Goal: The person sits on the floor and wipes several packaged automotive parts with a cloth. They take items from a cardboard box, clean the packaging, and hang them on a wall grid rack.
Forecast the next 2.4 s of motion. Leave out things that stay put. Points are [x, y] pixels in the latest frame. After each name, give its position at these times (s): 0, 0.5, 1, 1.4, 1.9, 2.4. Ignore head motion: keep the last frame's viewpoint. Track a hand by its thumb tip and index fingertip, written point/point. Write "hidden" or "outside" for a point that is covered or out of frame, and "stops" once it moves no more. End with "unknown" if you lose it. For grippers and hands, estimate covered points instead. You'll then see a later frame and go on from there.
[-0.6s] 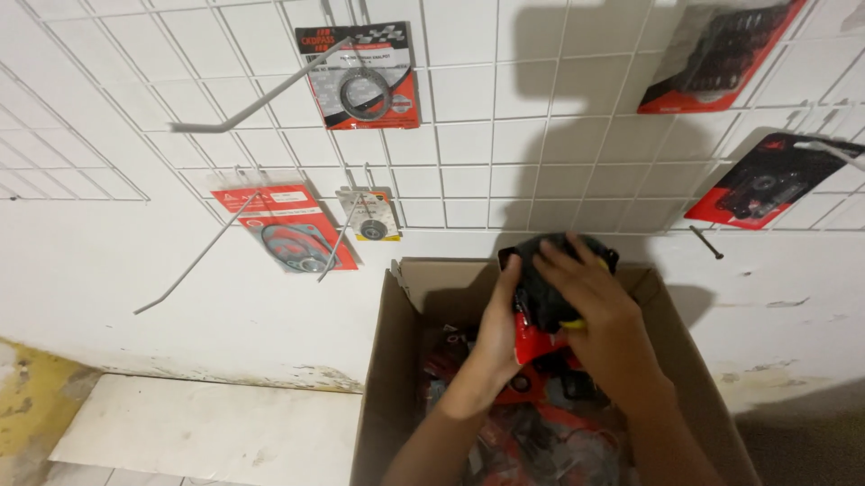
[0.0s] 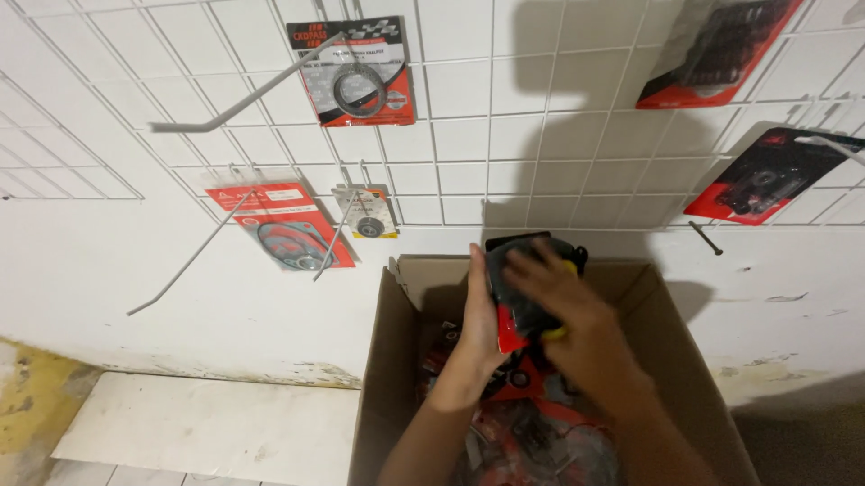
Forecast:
black and red packaged automotive part: [522, 297] [520, 292] [525, 300] [490, 268] stops
dark gray and yellow cloth: [531, 286] [560, 261] [541, 281] [549, 297] [544, 324] [529, 349]
left hand: [469, 241]/[531, 249] [474, 243]/[525, 249] [484, 245]/[532, 251] [440, 236]/[492, 230] [430, 254]/[480, 231] [424, 263]/[484, 232]
right hand: [541, 317]/[509, 265] [570, 295]/[536, 241] [549, 311]/[509, 258] [568, 340]/[533, 271] [580, 373]/[529, 310] [561, 394]/[508, 345]

